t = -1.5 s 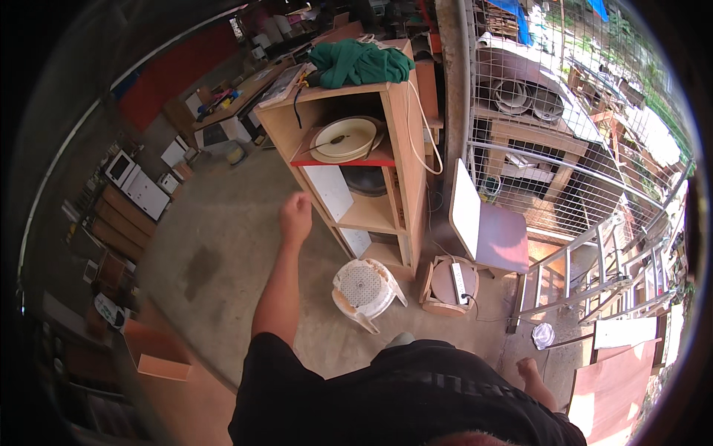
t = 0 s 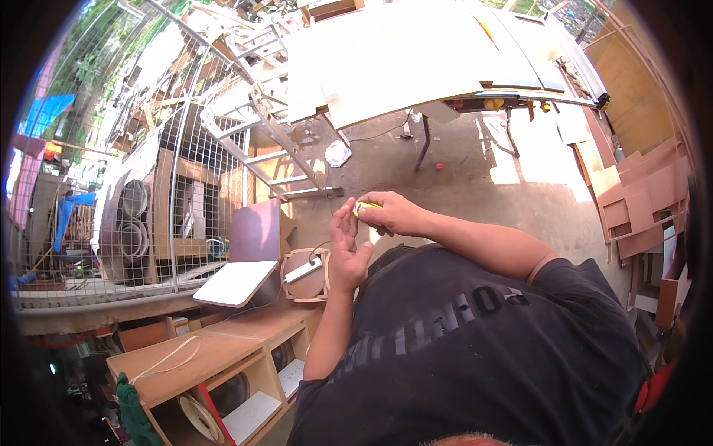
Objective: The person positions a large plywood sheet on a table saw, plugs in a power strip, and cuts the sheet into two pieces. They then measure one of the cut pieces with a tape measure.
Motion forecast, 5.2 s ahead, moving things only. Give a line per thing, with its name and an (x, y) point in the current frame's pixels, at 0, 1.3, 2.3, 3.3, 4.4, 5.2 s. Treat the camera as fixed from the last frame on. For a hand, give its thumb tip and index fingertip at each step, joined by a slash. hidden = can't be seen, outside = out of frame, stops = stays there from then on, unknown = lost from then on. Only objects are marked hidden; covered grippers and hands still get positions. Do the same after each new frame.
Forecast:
yellow and black tape measure: (367, 209) (417, 96) (422, 92) (422, 107) (433, 112) (432, 112)
left hand: (368, 238)/(348, 209) (410, 102)/(408, 100) (410, 89)/(413, 93) (320, 144)/(319, 144) (309, 151)/(308, 157) (310, 147)/(312, 150)
right hand: (360, 217)/(363, 214) (417, 105)/(408, 83) (426, 93)/(416, 84) (499, 86)/(500, 89) (501, 92)/(500, 92) (496, 95)/(501, 93)

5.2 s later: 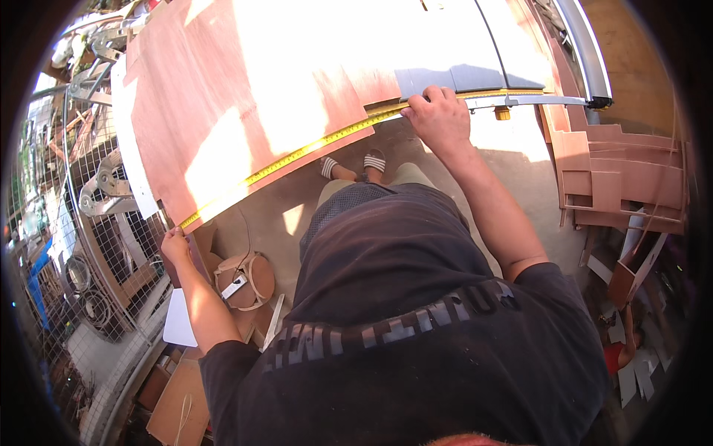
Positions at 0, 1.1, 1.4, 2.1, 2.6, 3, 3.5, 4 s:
yellow and black tape measure: (299, 154) (304, 157) (305, 156) (293, 162) (274, 160) (226, 75) (206, 15) (220, 3)
left hand: (177, 227)/(180, 228) (174, 232)/(177, 234) (174, 233)/(177, 234) (180, 229)/(183, 231) (179, 219)/(182, 221) (146, 158)/(146, 162) (136, 88)/(136, 93) (129, 95)/(130, 98)
right hand: (409, 113)/(419, 108) (409, 114)/(418, 109) (409, 114)/(418, 109) (412, 114)/(420, 108) (410, 99)/(418, 97) (362, 1)/(373, 1) outside outside

